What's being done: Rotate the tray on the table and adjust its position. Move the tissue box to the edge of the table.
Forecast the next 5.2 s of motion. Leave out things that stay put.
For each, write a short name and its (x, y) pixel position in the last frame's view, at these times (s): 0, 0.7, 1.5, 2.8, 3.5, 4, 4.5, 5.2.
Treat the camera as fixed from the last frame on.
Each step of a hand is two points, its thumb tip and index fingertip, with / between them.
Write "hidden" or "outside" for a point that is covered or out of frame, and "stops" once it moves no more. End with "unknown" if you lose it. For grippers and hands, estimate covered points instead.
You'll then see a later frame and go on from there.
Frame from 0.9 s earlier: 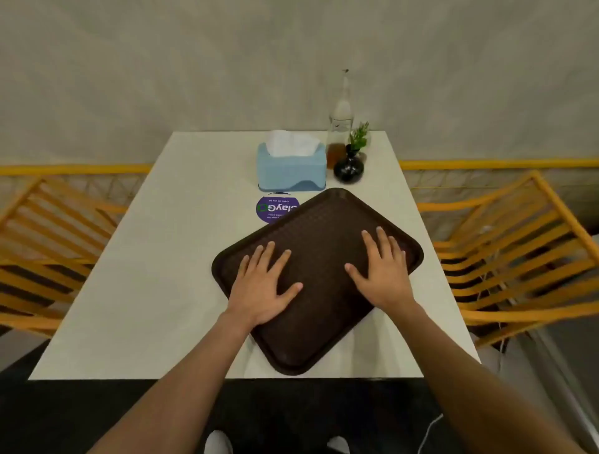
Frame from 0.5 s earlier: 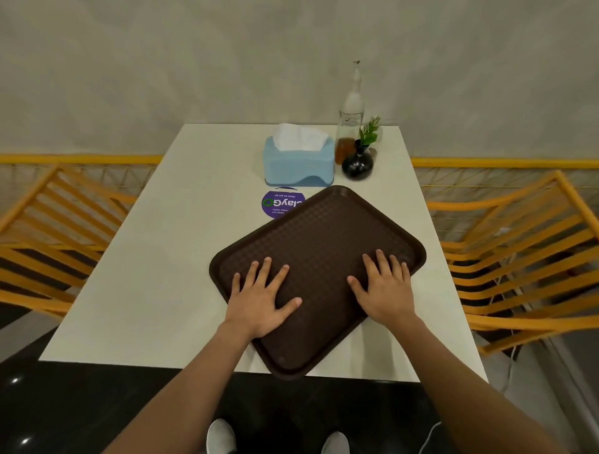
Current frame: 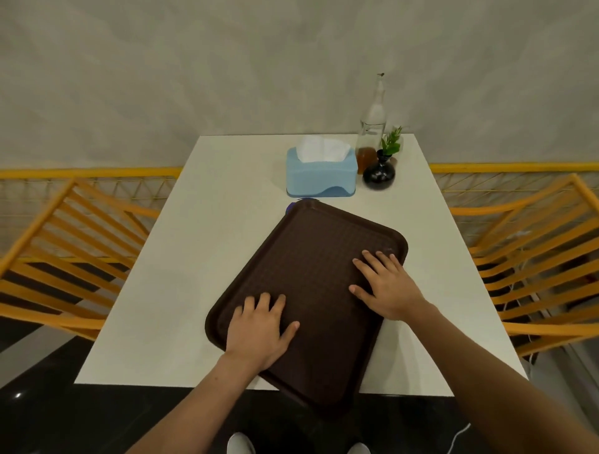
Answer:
dark brown plastic tray: (312, 295) (291, 296) (253, 284) (227, 263) (223, 259) (224, 261) (221, 253) (221, 253)
left hand: (297, 319)/(282, 293) (224, 286)/(226, 265) (177, 285)/(175, 261) (152, 269)/(150, 244) (149, 265)/(148, 243) (152, 266)/(150, 243) (176, 240)/(174, 219) (305, 190)/(274, 161)
right hand: (352, 284)/(356, 258) (345, 288)/(357, 273) (301, 271)/(311, 254) (252, 267)/(281, 244) (249, 264)/(276, 241) (252, 265)/(280, 241) (261, 245)/(286, 226) (337, 183)/(360, 164)

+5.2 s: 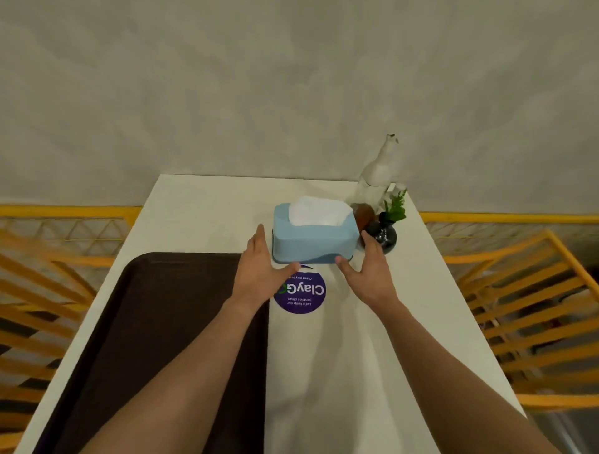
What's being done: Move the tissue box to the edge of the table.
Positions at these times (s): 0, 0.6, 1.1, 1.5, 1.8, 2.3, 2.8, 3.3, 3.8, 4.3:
light blue tissue box: (315, 232) (315, 232) (285, 211) (214, 198) (176, 200) (175, 206) (187, 191) (191, 178) stops
left hand: (301, 266)/(261, 225) (296, 249)/(283, 226) (259, 225)/(247, 200) (181, 210)/(170, 185) (140, 213)/(132, 188) (149, 226)/(130, 195) (159, 212)/(148, 194) (162, 197)/(151, 182) (163, 195)/(153, 181) (165, 196)/(148, 177)
right hand: (337, 255)/(362, 231) (337, 254)/(351, 233) (301, 234)/(321, 215) (229, 219)/(253, 201) (190, 218)/(214, 196) (182, 223)/(206, 201) (199, 210)/(215, 190) (206, 199)/(221, 187) (206, 194)/(221, 188) (206, 194)/(221, 189)

